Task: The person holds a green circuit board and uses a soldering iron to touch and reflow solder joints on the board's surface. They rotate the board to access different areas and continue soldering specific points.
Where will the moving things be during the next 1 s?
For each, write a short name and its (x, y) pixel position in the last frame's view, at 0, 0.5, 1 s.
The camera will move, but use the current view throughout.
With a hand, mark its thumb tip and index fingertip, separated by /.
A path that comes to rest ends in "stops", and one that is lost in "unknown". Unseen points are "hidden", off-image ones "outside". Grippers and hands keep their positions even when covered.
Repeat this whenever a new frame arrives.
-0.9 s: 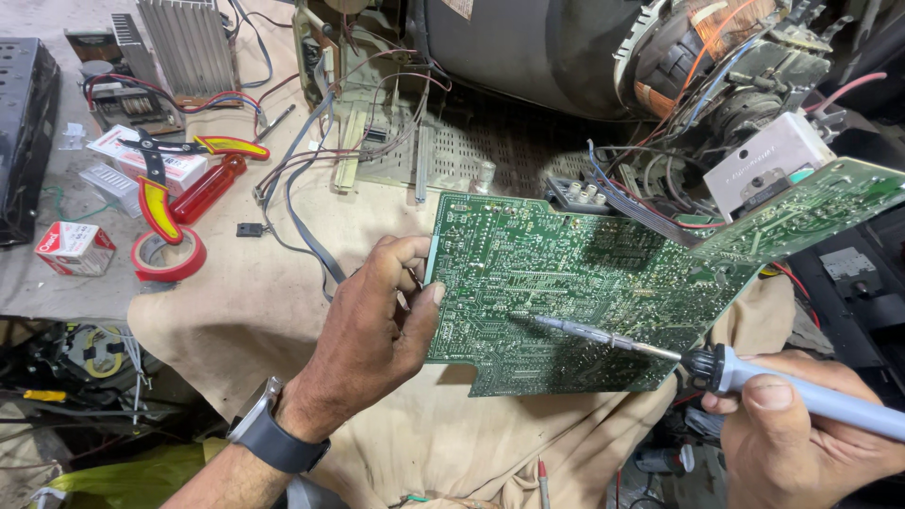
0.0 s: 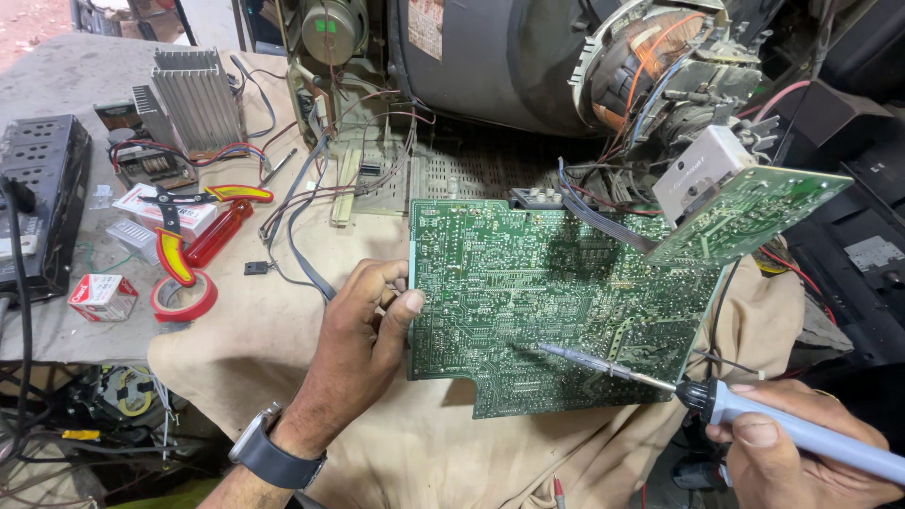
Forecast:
blue-handled soldering iron: (724, 404) (752, 411) (764, 424)
right hand: (749, 407)/(751, 393) (774, 418)/(772, 409) (792, 435)/(792, 424)

